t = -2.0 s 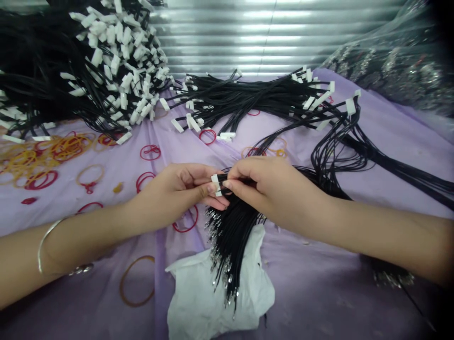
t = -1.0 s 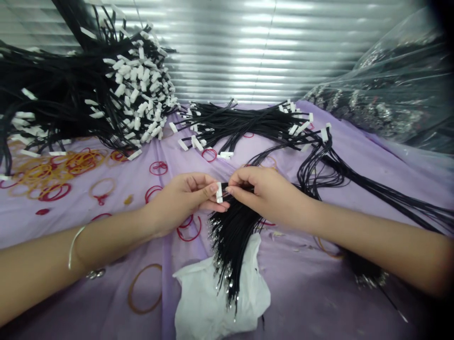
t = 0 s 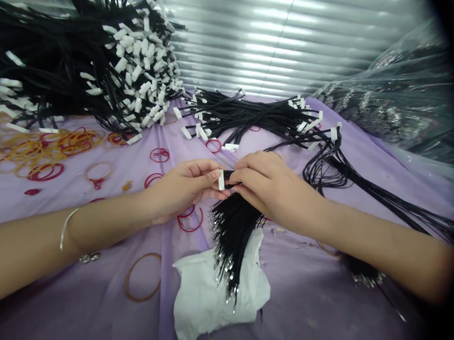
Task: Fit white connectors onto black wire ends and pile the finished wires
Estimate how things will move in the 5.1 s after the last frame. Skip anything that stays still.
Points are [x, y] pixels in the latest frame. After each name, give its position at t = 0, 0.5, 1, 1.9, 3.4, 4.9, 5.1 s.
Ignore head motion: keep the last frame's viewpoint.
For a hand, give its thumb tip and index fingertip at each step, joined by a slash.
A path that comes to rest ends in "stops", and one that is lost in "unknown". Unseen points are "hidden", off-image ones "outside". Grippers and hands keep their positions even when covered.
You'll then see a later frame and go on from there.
black wire harness with white connectors: [226, 178] [228, 179] [228, 178] [227, 177] [227, 164] [231, 180] [231, 180]
left hand: [229, 174]/[232, 178] [226, 175]/[232, 180] [226, 175]/[232, 179] [225, 174]/[229, 181] [218, 168]/[221, 166] [228, 183]/[233, 184] [227, 183]/[233, 182]
right hand: [237, 185]/[233, 187] [241, 183]/[240, 190] [237, 181]/[238, 186] [238, 183]/[239, 189] [238, 182]/[232, 178] [251, 187]/[253, 194] [248, 189]/[250, 197]

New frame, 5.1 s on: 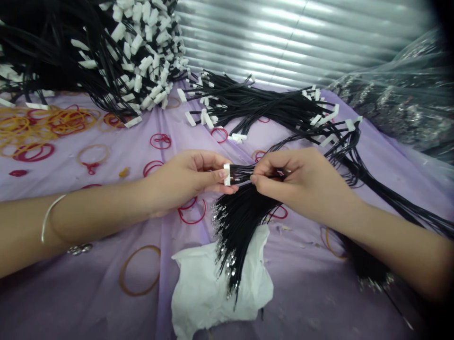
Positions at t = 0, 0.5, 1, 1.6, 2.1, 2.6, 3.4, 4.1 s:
right hand: [257, 183]/[258, 192] [253, 187]/[253, 193] [252, 187]/[253, 194] [251, 185]/[249, 191] [243, 187]/[244, 194] [254, 178]/[246, 179] [253, 175]/[255, 188] [247, 177]/[250, 189]

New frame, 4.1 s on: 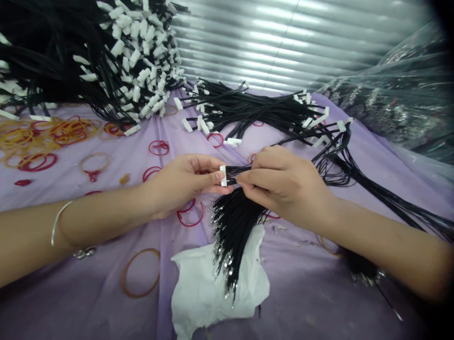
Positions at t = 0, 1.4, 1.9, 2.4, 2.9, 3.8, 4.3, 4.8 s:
black wire harness with white connectors: [233, 173] [234, 163] [232, 162] [231, 176] [233, 180] [233, 182] [231, 184] [229, 184]
single black wire with metal tip: hidden hidden [250, 188] [254, 180] [256, 178] [256, 179] [252, 182] [248, 182]
left hand: [231, 177]/[233, 176] [222, 170]/[226, 158] [224, 168]/[227, 161] [226, 184]/[234, 174] [231, 187]/[239, 181] [232, 188]/[239, 182] [232, 191]/[241, 182] [231, 194]/[238, 183]
right hand: [242, 179]/[246, 191] [237, 190]/[236, 192] [239, 192]/[230, 192] [246, 184]/[253, 195] [247, 180]/[251, 192] [247, 184]/[248, 195] [243, 186]/[246, 197] [237, 185]/[237, 193]

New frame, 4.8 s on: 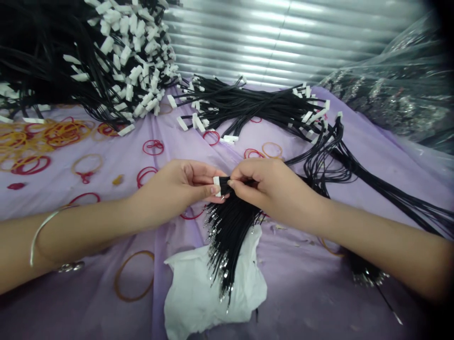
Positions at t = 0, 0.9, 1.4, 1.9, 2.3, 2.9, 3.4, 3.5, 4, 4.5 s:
black wire harness with white connectors: [224, 184] [224, 178] [225, 180] [226, 174] [228, 170] [229, 176] [229, 177] [228, 177] [227, 179] [227, 181]
left hand: [226, 194]/[234, 183] [223, 184]/[230, 177] [226, 188]/[232, 177] [224, 178]/[232, 171] [223, 177]/[228, 170] [224, 183]/[232, 174] [224, 183]/[231, 173] [225, 184]/[231, 174] [225, 188]/[233, 178] [225, 189]/[235, 181]
right hand: [233, 185]/[232, 193] [237, 178]/[238, 180] [235, 180]/[237, 182] [235, 186]/[231, 185] [231, 199]/[224, 203] [250, 176]/[253, 186] [249, 180]/[250, 189] [248, 179]/[249, 189] [242, 182]/[241, 191] [243, 182]/[241, 192]

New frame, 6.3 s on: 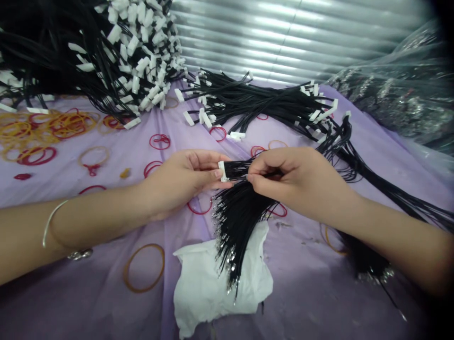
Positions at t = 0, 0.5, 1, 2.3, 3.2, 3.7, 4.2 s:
black wire harness with white connectors: [236, 169] [237, 171] [236, 172] [237, 172] [235, 173] [231, 174] [295, 152]
left hand: [229, 174]/[238, 166] [231, 177]/[240, 168] [232, 178]/[241, 170] [232, 179]/[242, 171] [231, 178]/[240, 170] [232, 180]/[241, 171] [253, 146]/[258, 139]
right hand: [253, 181]/[256, 191] [254, 181]/[257, 189] [254, 179]/[259, 189] [254, 181]/[260, 191] [250, 181]/[252, 190] [237, 182]/[239, 192] [300, 156]/[284, 151]

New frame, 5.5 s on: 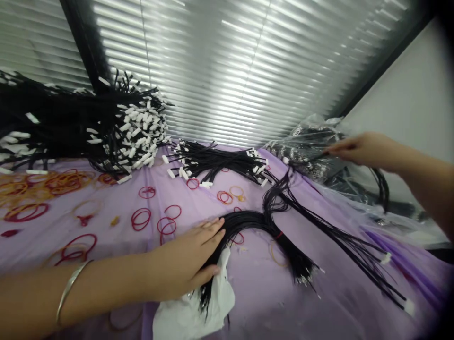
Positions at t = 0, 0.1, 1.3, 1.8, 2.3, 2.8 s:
black wire harness with white connectors: [348, 151] [332, 189] hidden hidden hidden hidden
black wire harness with white connectors: hidden hidden [218, 155] [227, 143] [223, 195] [225, 195]
left hand: [219, 268]/[226, 233] [221, 268]/[227, 233] [216, 270]/[231, 240] [186, 178]/[197, 183] [198, 196]/[199, 202] [199, 205]/[201, 204]
right hand: [331, 153]/[322, 158] [324, 184]/[318, 191] [203, 154]/[199, 148] [229, 142]/[221, 138] [225, 196]/[222, 196] [214, 232]/[214, 235]

